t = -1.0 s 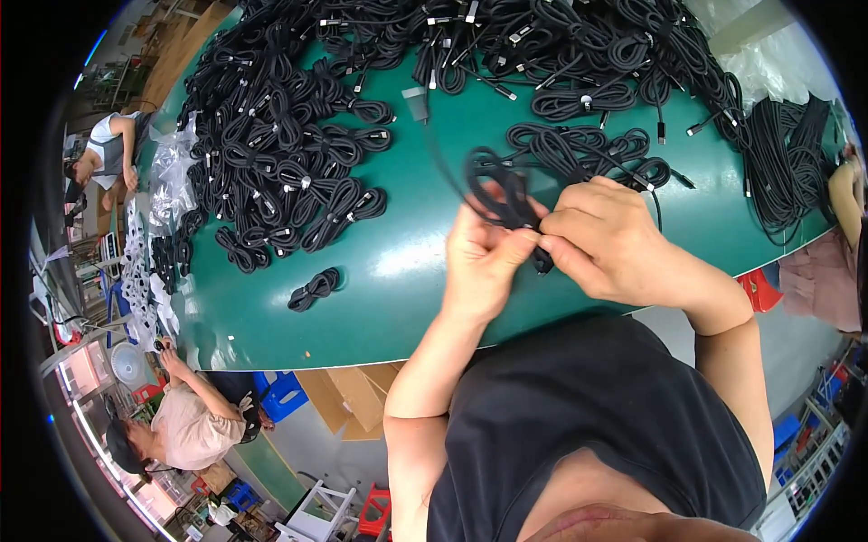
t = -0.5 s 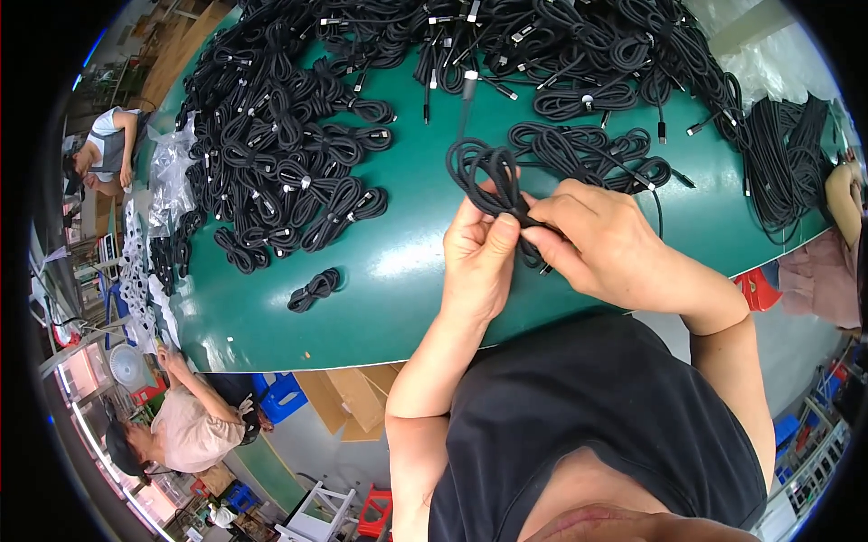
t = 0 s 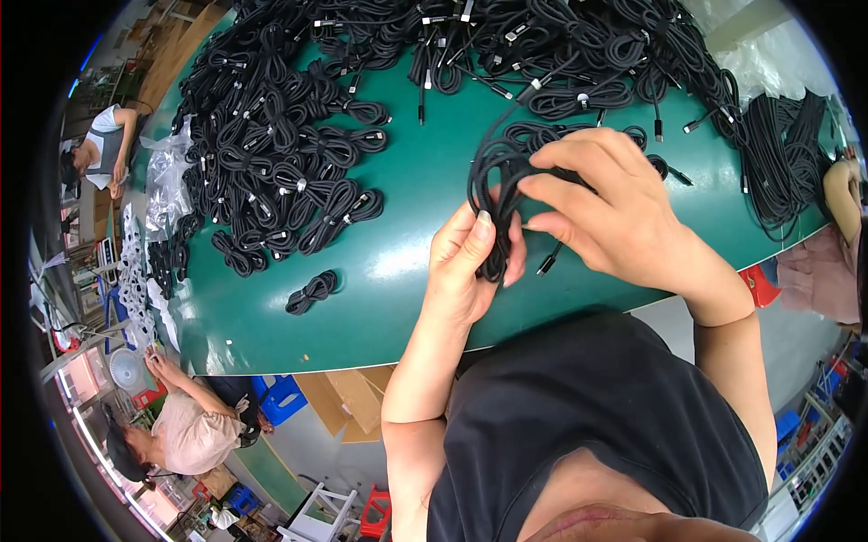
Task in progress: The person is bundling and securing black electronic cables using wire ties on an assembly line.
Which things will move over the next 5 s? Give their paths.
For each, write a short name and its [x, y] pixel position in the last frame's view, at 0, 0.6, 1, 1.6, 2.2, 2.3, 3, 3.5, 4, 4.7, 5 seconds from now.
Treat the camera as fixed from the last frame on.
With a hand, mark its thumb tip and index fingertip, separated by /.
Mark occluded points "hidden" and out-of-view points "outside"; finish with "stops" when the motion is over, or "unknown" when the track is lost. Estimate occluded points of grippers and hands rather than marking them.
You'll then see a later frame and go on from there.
coiled black cable: [499, 217] [516, 220] [479, 209] [491, 241] [505, 260] [502, 260] [502, 250] [508, 249] [515, 229] [514, 230] [551, 234]
left hand: [483, 218]/[509, 185] [524, 253]/[508, 206] [455, 216]/[465, 172] [481, 260]/[492, 211] [505, 279]/[507, 238] [501, 281]/[504, 239] [499, 268]/[503, 232] [487, 252]/[522, 212] [498, 247]/[522, 225] [495, 257]/[501, 218] [533, 260]/[554, 230]
right hand: [548, 220]/[544, 185] [563, 204]/[550, 166] [532, 246]/[533, 219] [541, 261]/[547, 251] [547, 275]/[552, 265] [548, 280]/[553, 270] [540, 273]/[547, 262] [549, 221]/[536, 167] [532, 195]/[518, 171] [548, 200]/[527, 181] [537, 149]/[513, 156]

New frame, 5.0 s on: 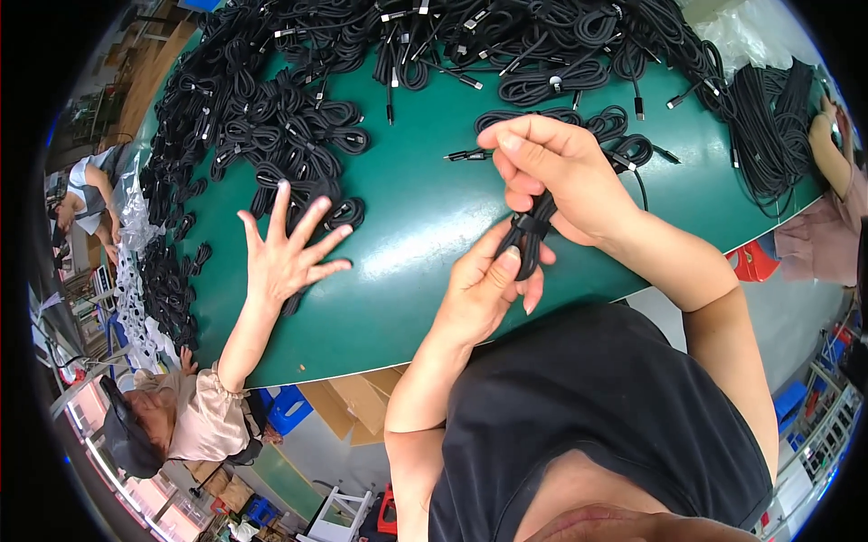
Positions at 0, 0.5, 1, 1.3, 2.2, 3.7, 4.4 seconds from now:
coiled black cable: [529, 228] [516, 206] [244, 192] stops
coiled black cable: hidden hidden [563, 154] [515, 204] [482, 232] [474, 247] [454, 243]
left hand: [515, 255]/[536, 221] [485, 246]/[487, 209] [293, 244]/[301, 214] [434, 222]/[444, 195] [390, 239]/[464, 187] [459, 253]/[476, 201] [467, 288]/[452, 200]
right hand: [508, 138]/[485, 148] [528, 113]/[501, 138] [545, 164]/[559, 136] [527, 226]/[506, 185] [532, 216]/[525, 196] [520, 230]/[497, 198] [517, 231]/[505, 226]

